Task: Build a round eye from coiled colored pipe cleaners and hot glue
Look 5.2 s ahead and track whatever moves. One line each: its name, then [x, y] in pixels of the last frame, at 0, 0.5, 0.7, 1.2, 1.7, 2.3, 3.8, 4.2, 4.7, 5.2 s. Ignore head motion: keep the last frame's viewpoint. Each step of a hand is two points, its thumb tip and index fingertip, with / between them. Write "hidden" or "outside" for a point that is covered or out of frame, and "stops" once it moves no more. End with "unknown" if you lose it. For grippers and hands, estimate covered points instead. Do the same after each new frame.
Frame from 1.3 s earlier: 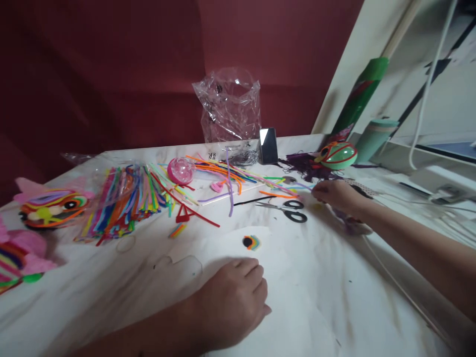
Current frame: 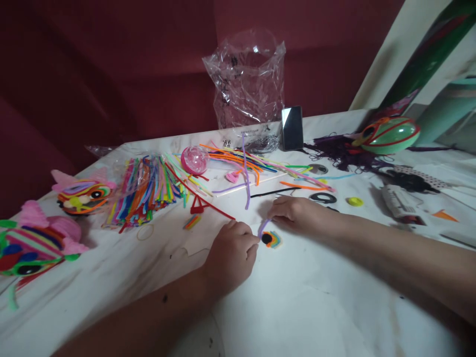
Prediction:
long purple pipe cleaner: [268, 218] [270, 227] [269, 229] [272, 231] [333, 269] [353, 283] [331, 280] stops
left hand: [253, 242]/[262, 248] [257, 245]/[260, 251] [258, 245]/[260, 252] [257, 245]/[260, 251] [257, 245]/[260, 250] [257, 245]/[261, 251] [252, 245]/[257, 246] [250, 238]/[258, 233] [254, 236]/[259, 244] [259, 240]/[260, 247]
right hand: [273, 218]/[266, 225] [278, 226]/[281, 234] [280, 230]/[276, 235] [281, 235]/[278, 240] [284, 234]/[282, 241] [287, 240]/[287, 248] stops

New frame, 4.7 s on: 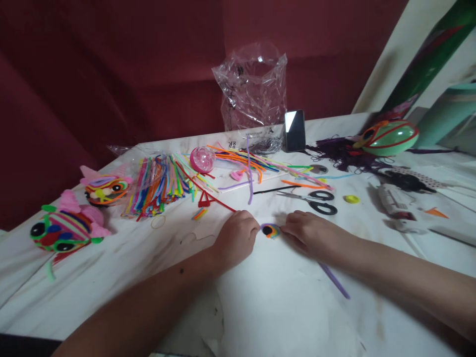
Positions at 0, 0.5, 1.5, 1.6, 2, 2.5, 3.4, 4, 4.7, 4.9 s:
long purple pipe cleaner: [322, 265] [322, 265] [314, 258] [317, 260] [318, 260] [318, 260] [313, 256] [315, 260] [310, 247] [311, 245]
left hand: [255, 227]/[260, 234] [259, 230]/[261, 236] [259, 233]/[260, 237] [259, 233]/[260, 236] [255, 234]/[265, 225] [254, 230]/[264, 231] [268, 239]/[270, 226] [267, 238]/[272, 229] stops
right hand: [284, 233]/[287, 241] [283, 232]/[286, 240] [274, 234]/[269, 234] [273, 233]/[268, 234] [274, 234]/[266, 233] [272, 233]/[266, 233] [281, 236]/[269, 222] [282, 230]/[274, 236] [346, 226]/[332, 222] [411, 209]/[399, 203]

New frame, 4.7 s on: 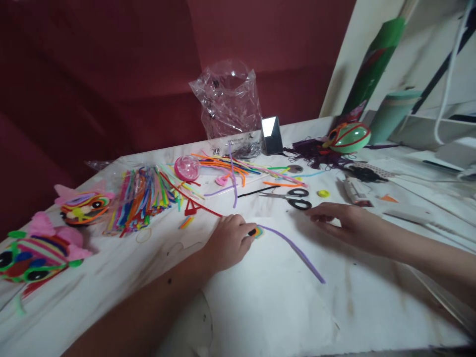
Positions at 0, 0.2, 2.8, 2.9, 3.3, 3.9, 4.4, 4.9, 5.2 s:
white hot glue gun: [359, 194] [359, 194] [315, 236] [315, 236] [318, 239] [315, 238] [318, 241] [313, 238] [319, 240]
long purple pipe cleaner: [292, 243] [292, 241] [299, 250] [299, 250] stops
right hand: [319, 219]/[308, 217] [368, 198]/[360, 194] [318, 247]/[311, 248] [318, 247]/[311, 248] [321, 249]/[313, 250] [319, 248]/[315, 255] [323, 254]/[317, 258] [317, 249]/[316, 260] [322, 251]/[320, 261]

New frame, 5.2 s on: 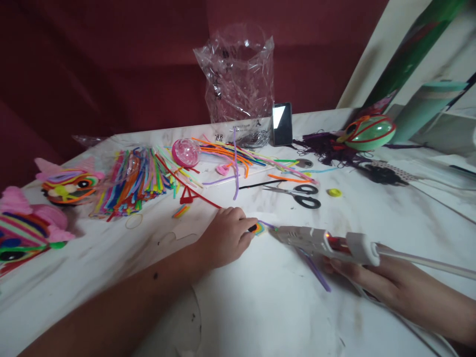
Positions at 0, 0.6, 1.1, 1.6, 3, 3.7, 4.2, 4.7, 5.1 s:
white hot glue gun: [328, 245] [320, 237] [322, 238] [321, 236] [327, 245] [317, 238] [326, 244] [350, 228] [366, 217]
long purple pipe cleaner: [304, 255] [302, 252] [302, 251] [301, 250] [308, 260] [301, 252] [307, 258] [295, 243] [295, 243]
right hand: [331, 258]/[324, 266] [327, 252]/[322, 262] [327, 252]/[322, 259] [327, 248]/[324, 260] [333, 262]/[323, 267] [323, 251]/[321, 262] [332, 265]/[326, 274] unknown

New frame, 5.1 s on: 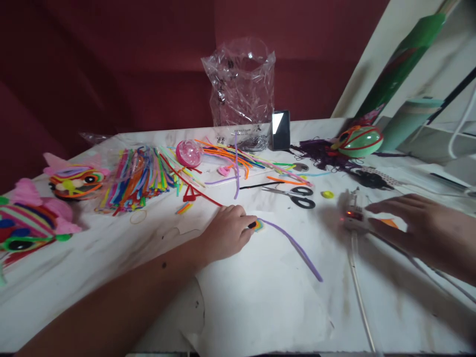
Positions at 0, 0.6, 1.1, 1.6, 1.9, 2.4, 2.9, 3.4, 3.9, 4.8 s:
long purple pipe cleaner: [291, 238] [272, 228] [286, 256] [273, 246] [273, 246] [273, 245] [275, 249] [275, 250] stops
left hand: [251, 231]/[257, 223] [251, 231]/[257, 223] [252, 231]/[257, 223] [252, 231]/[258, 223] [252, 231]/[258, 223] [252, 231]/[256, 223] [245, 231]/[250, 219] [241, 232]/[252, 226] [236, 230]/[248, 222] [231, 226]/[243, 226]
right hand: [359, 220]/[355, 218] [280, 229]/[277, 238] [276, 236]/[271, 243] [273, 231]/[263, 236] [271, 228]/[263, 233] [269, 222]/[259, 224] [261, 223]/[250, 223] [261, 225]/[251, 225] [257, 225]/[247, 224] [256, 226]/[248, 225]

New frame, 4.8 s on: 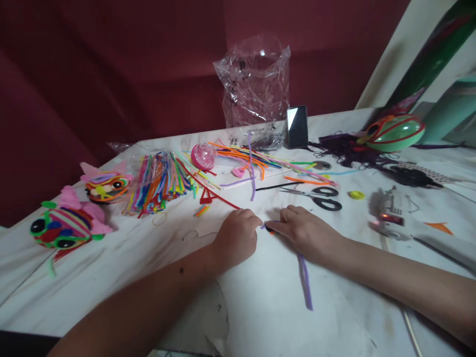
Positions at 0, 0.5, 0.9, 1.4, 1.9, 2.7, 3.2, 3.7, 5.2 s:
white hot glue gun: [394, 218] [394, 218] [394, 218] [394, 218] [394, 218] [394, 218] [409, 217] [354, 218] [302, 235]
long purple pipe cleaner: [301, 258] [302, 259] [302, 256] [302, 255] [297, 248] [298, 246] [296, 246] [297, 246] [302, 254]
left hand: [250, 228]/[262, 228] [250, 229]/[262, 231] [249, 223]/[260, 221] [255, 224]/[262, 219] [253, 225]/[262, 220] [254, 225]/[263, 221] [254, 223]/[262, 219] [249, 227]/[261, 219] [251, 228]/[258, 229]
right hand: [276, 228]/[267, 227] [277, 228]/[268, 227] [282, 227]/[265, 221] [283, 226]/[267, 221] [305, 204]/[288, 206] unknown

